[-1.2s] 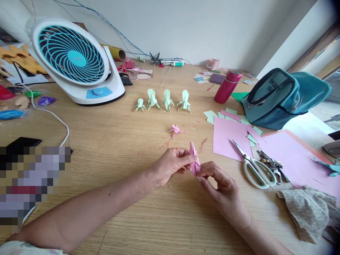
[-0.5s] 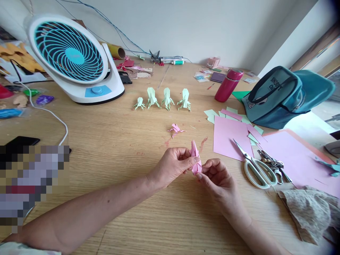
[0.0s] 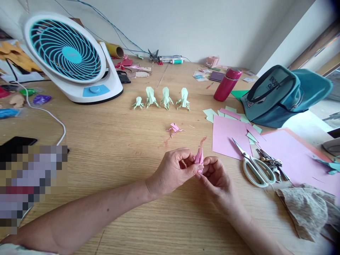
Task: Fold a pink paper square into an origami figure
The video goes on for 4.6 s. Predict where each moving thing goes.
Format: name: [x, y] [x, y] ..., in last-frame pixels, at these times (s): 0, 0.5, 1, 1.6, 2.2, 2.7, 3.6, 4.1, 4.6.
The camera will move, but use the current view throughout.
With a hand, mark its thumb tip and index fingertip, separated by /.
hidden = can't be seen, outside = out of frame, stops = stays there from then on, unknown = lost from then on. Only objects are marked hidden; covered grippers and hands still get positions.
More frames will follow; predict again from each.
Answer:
partly folded pink origami paper: [199, 161] [198, 159] [197, 158] [199, 160] [198, 160] [197, 161] [196, 159] [198, 160] [199, 171]
left hand: [203, 166]/[196, 171] [204, 163]/[198, 168] [204, 161]/[196, 166] [204, 164]/[196, 169] [205, 164]/[199, 169] [205, 164]/[196, 168] [202, 156]/[195, 162] [205, 164]/[197, 168] [205, 173]/[205, 175]
right hand: [197, 172]/[203, 166] [192, 176]/[197, 181] [194, 178]/[196, 176] [197, 173]/[197, 177] [195, 176]/[199, 179] [197, 170]/[196, 181] [198, 174]/[193, 179] [198, 171]/[197, 180] [198, 172]/[201, 182]

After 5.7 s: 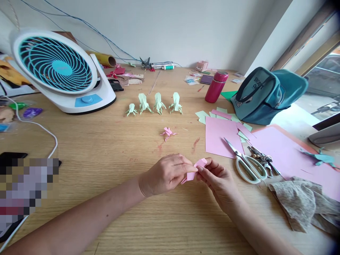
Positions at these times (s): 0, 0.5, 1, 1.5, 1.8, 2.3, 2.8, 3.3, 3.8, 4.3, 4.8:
partly folded pink origami paper: [193, 171] [195, 166] [192, 167] [191, 166] stops
left hand: [187, 171]/[201, 175] [185, 167]/[192, 172] [188, 165]/[191, 171] [192, 167]/[198, 166] [194, 167]/[197, 165] [195, 169]/[198, 167] [192, 167]/[197, 167] [193, 168]/[197, 168] [194, 171]/[197, 167] [193, 171]/[198, 167] [196, 174]/[199, 163]

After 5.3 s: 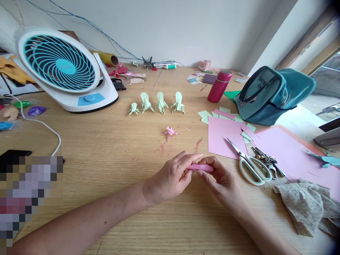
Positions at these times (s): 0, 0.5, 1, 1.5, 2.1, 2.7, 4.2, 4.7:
partly folded pink origami paper: [200, 168] [199, 166] [194, 168] [190, 182] [187, 192] [188, 188] stops
left hand: [187, 169]/[207, 158] [198, 170]/[200, 155] [201, 167]/[192, 169] [197, 177]/[191, 181] [186, 181]/[188, 188] [183, 202]/[191, 197] [181, 200]/[192, 193] [183, 202]/[192, 194]
right hand: [199, 170]/[197, 168] [202, 165]/[201, 166] [204, 166]/[200, 167] [196, 171]/[199, 173] [194, 178]/[193, 182] [195, 184]/[194, 188] [195, 183]/[201, 187] [198, 185]/[197, 190]

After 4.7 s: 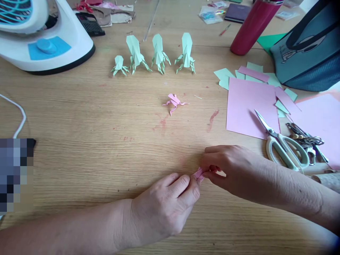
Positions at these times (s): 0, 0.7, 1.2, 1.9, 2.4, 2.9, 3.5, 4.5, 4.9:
left hand: [192, 196]/[203, 184] [191, 199]/[198, 188] [192, 199]/[199, 187] [193, 197]/[200, 187] [196, 193]/[207, 178] [193, 191]/[208, 178] [189, 187]/[210, 177] [189, 192]/[210, 176] [189, 195]/[210, 177]
right hand: [208, 170]/[208, 177] [208, 175]/[209, 181] [204, 172]/[207, 182] [225, 191]/[205, 189] [230, 192]/[208, 186] [230, 197]/[206, 186] [236, 197]/[212, 184] [216, 208]/[207, 180] [214, 210]/[206, 180]

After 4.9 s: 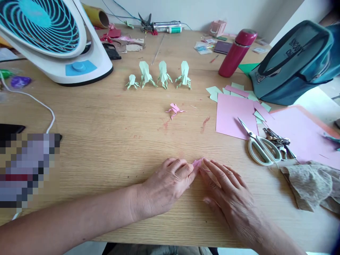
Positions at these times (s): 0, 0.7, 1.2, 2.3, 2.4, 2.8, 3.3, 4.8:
left hand: [186, 182]/[202, 166] [185, 178]/[202, 167] [187, 179]/[196, 174] [195, 161]/[195, 159] [194, 159]/[195, 162] [194, 163]/[196, 166] [195, 161]/[197, 166] [197, 163]/[194, 166]
right hand: [205, 194]/[199, 169] [210, 191]/[206, 167] [207, 189]/[194, 172] [206, 182]/[193, 171] [205, 184]/[194, 170] [208, 185]/[194, 171] [207, 185]/[195, 171] [210, 184]/[192, 177]

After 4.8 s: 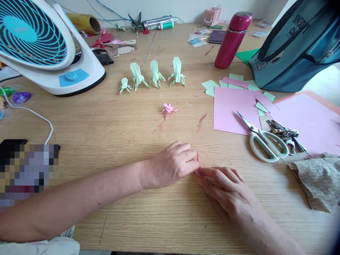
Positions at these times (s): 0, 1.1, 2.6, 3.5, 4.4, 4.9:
left hand: [194, 165]/[191, 168] [188, 175]/[198, 167] [185, 182]/[195, 168] [185, 174]/[195, 166] [182, 178]/[193, 164] [183, 180]/[191, 165]
right hand: [208, 187]/[189, 179] [206, 187]/[193, 176] [210, 179]/[196, 168] [213, 174]/[195, 171] [211, 178]/[194, 171] [214, 176]/[195, 169]

